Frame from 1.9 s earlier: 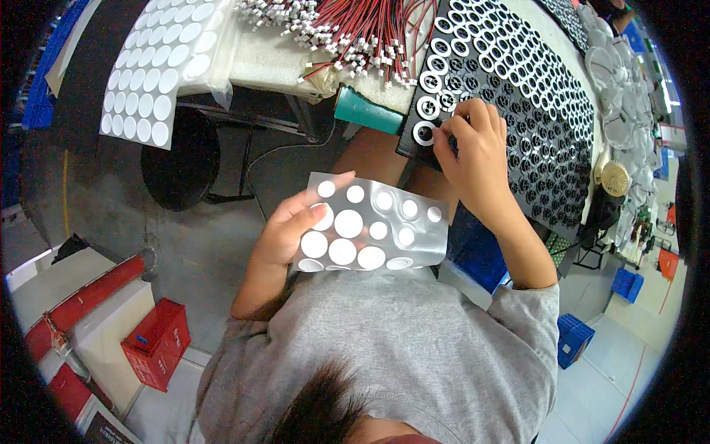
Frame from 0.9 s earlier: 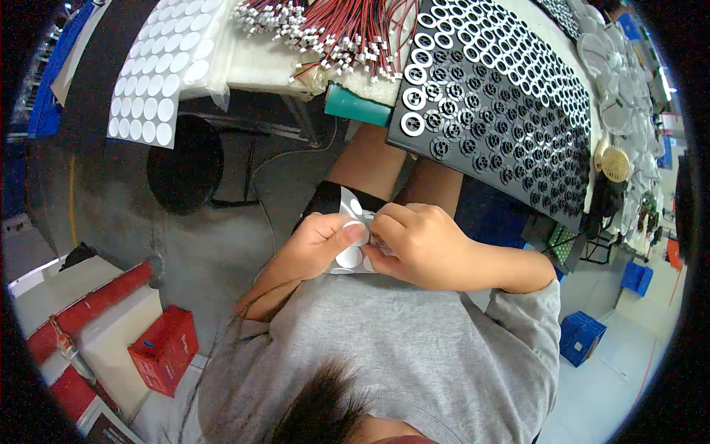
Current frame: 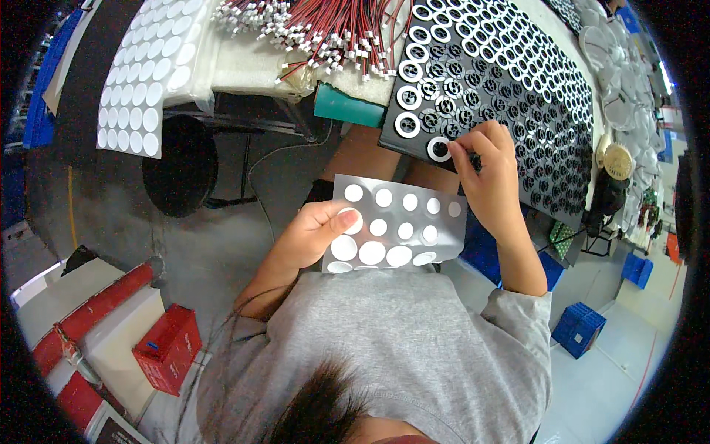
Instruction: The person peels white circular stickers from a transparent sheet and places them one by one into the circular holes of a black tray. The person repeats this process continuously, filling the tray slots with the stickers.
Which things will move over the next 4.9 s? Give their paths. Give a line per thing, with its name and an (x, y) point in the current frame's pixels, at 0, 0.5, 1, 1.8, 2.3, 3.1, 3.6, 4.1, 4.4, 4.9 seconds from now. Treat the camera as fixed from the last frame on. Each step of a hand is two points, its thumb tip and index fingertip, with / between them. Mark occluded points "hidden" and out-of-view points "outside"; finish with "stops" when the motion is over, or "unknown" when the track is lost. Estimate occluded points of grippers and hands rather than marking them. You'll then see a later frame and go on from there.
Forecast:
transparent sticker sheet: (395, 224) (396, 223) (378, 225) (364, 237) (392, 232) (395, 233) (357, 225) (402, 223) (397, 228) (399, 222)
white ring sticker: hidden hidden hidden (364, 239) (435, 122) stops
white ring sticker: hidden hidden hidden hidden hidden hidden hidden (385, 199) (452, 106) (447, 105)
left hand: (352, 214)/(368, 221) (352, 214)/(369, 220) (353, 220)/(367, 236) (362, 265)/(373, 254) (363, 248)/(380, 234) (363, 246)/(371, 234) (365, 242)/(373, 241) (361, 252)/(369, 243) (361, 245)/(377, 229) (361, 243)/(377, 228)
right hand: (453, 150)/(460, 148) (453, 148)/(463, 147) (393, 257)/(408, 233) (384, 251)/(390, 235) (446, 117)/(453, 115) (446, 120)/(460, 116) (370, 251)/(383, 238) (412, 191)/(415, 184) (467, 106)/(471, 105) (461, 106)/(466, 106)

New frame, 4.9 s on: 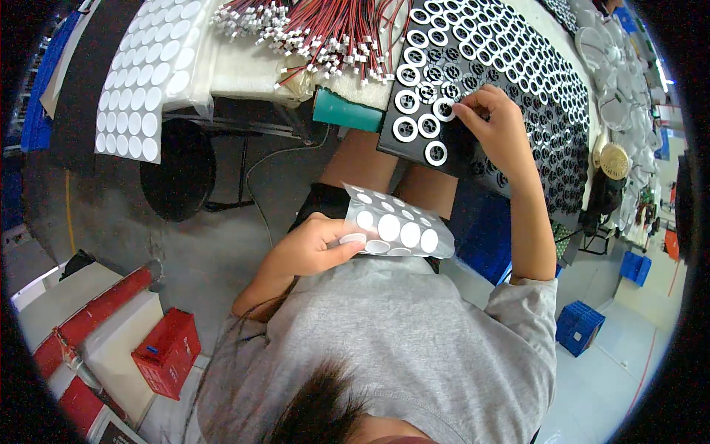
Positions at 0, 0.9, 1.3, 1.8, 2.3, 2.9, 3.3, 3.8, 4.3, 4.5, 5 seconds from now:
transparent sticker sheet: (397, 225) (396, 222) (364, 239) (388, 221) (391, 222) (391, 223) (371, 247) (378, 227) (383, 222) stops
white ring sticker: hidden hidden hidden hidden hidden hidden (399, 249) (450, 82) (437, 71) stops
left hand: (360, 246)/(376, 231) (362, 245)/(377, 231) (363, 257)/(374, 247) (355, 242)/(373, 228) (357, 239)/(372, 225) (352, 246)/(367, 233) (336, 260)/(360, 248) (321, 247)/(343, 239) (336, 241)/(359, 234) stops
right hand: (458, 109)/(463, 109) (455, 118)/(465, 113) (388, 252)/(395, 238) (451, 97)/(457, 91) (443, 85)/(451, 81) (424, 138)/(441, 121) (400, 268)/(406, 249) (463, 82)/(467, 79) (450, 68)/(455, 64) stops

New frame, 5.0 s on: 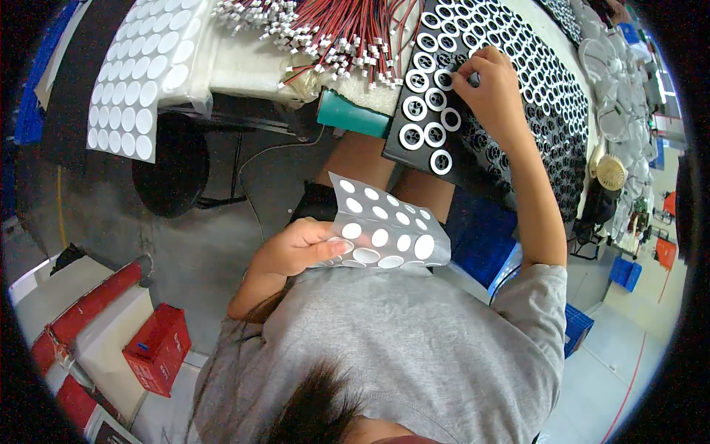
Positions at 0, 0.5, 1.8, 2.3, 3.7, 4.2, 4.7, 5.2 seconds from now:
transparent sticker sheet: (386, 226) (361, 245) (329, 230) (346, 216) (343, 223) (321, 235) (332, 223) (340, 220)
white ring sticker: hidden hidden (398, 228) (448, 59) stops
white ring sticker: hidden hidden hidden hidden hidden hidden (392, 260) (466, 59)
left hand: (340, 248)/(362, 240) (292, 252)/(320, 237) (302, 251)/(328, 213) (283, 244)/(307, 216) (285, 243)/(328, 214) (275, 235)/(337, 221) (283, 246)/(335, 203) (274, 231)/(326, 211)
right hand: (457, 77)/(465, 73) (409, 260)/(419, 231) (396, 238)/(394, 224) (461, 60)/(462, 56) (408, 255)/(420, 222) (390, 284)/(396, 265) (405, 266)/(410, 255) (475, 56)/(477, 56)

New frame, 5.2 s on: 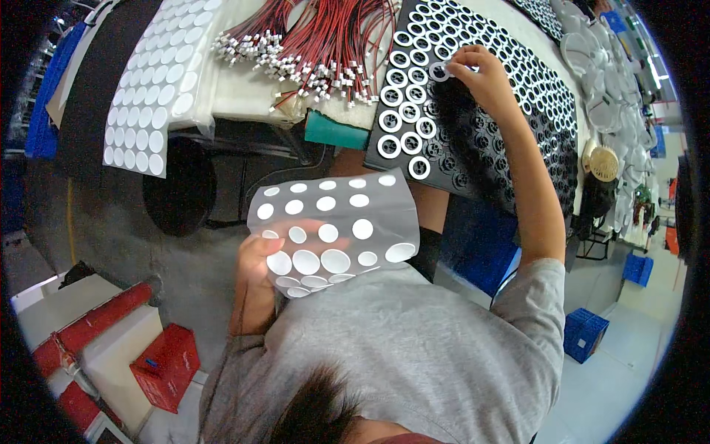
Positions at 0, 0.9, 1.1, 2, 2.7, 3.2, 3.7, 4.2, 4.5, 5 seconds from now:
transparent sticker sheet: (331, 229) (347, 231) (331, 245) (319, 228) (328, 228) (333, 237) (332, 241) (340, 246) (346, 230) (348, 230)
white ring sticker: hidden hidden hidden (405, 241) (435, 90) stops
white ring sticker: hidden hidden hidden hidden hidden hidden (356, 261) (381, 235) (436, 112) (433, 107)
left hand: (270, 239)/(318, 221) (298, 238)/(341, 221) (292, 242)/(342, 226) (265, 239)/(315, 218) (266, 239)/(316, 221) (269, 240)/(325, 227) (305, 233)/(340, 219) (306, 231)/(339, 217) (301, 223)/(338, 214) (304, 222)/(339, 212)
right hand: (449, 67)/(453, 66) (423, 151)/(443, 136) (382, 270)/(392, 240) (413, 233)/(417, 228) (443, 85)/(450, 84) (426, 143)/(441, 132) (367, 273)/(369, 258) (398, 226)/(404, 214) (447, 113)/(452, 111) (445, 105)/(451, 105)

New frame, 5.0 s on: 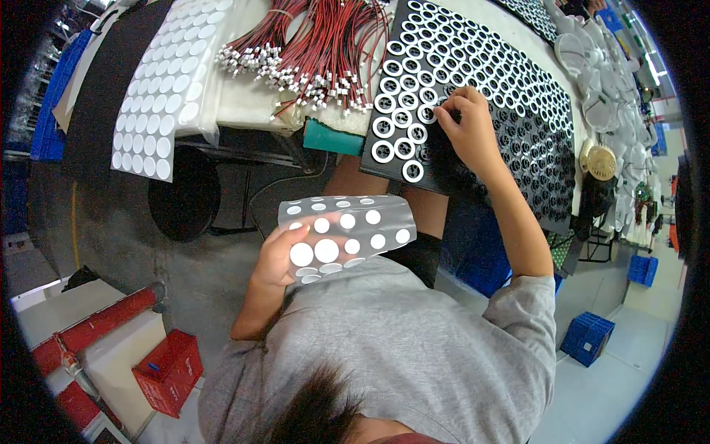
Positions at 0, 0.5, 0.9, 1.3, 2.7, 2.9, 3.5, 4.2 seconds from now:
transparent sticker sheet: (346, 233) (351, 239) (334, 247) (348, 247) (361, 237) (362, 240) (351, 258) (383, 250)
white ring sticker: hidden hidden hidden (352, 264) (427, 155) stops
white ring sticker: hidden hidden hidden hidden hidden hidden (356, 253) (438, 179)
left hand: (304, 224)/(338, 216) (311, 232)/(340, 226) (315, 228)/(332, 243) (336, 239)/(344, 259) (327, 226)/(334, 253) (323, 222)/(338, 248) (354, 276)/(370, 257) (356, 261)/(371, 245)
right hand: (439, 111)/(446, 110) (440, 107)/(449, 107) (360, 276)/(376, 259) (360, 278)/(366, 267) (438, 150)/(449, 148) (419, 178)/(432, 172) (370, 273)/(383, 261) (452, 178)/(449, 167)

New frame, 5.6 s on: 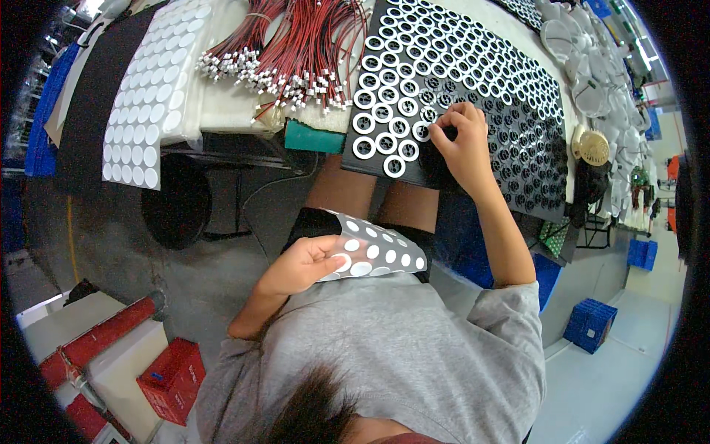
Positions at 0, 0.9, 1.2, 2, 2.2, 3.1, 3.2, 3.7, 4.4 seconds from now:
transparent sticker sheet: (375, 248) (355, 238) (349, 235) (352, 230) (377, 242) (377, 240) (377, 240) (379, 245) (352, 249)
white ring sticker: hidden hidden hidden (358, 235) (382, 193) (428, 113) stops
left hand: (348, 260)/(363, 245) (336, 252)/(346, 239) (343, 265)/(348, 257) (349, 256)/(351, 257) (347, 253)/(352, 250) stops
right hand: (434, 128)/(440, 129) (356, 265)/(362, 251) (362, 264)/(367, 251) (370, 252)/(371, 239) (397, 196)/(401, 190) (438, 113)/(444, 113) (438, 113)/(444, 115) (442, 116)/(452, 115) (379, 260)/(383, 244)

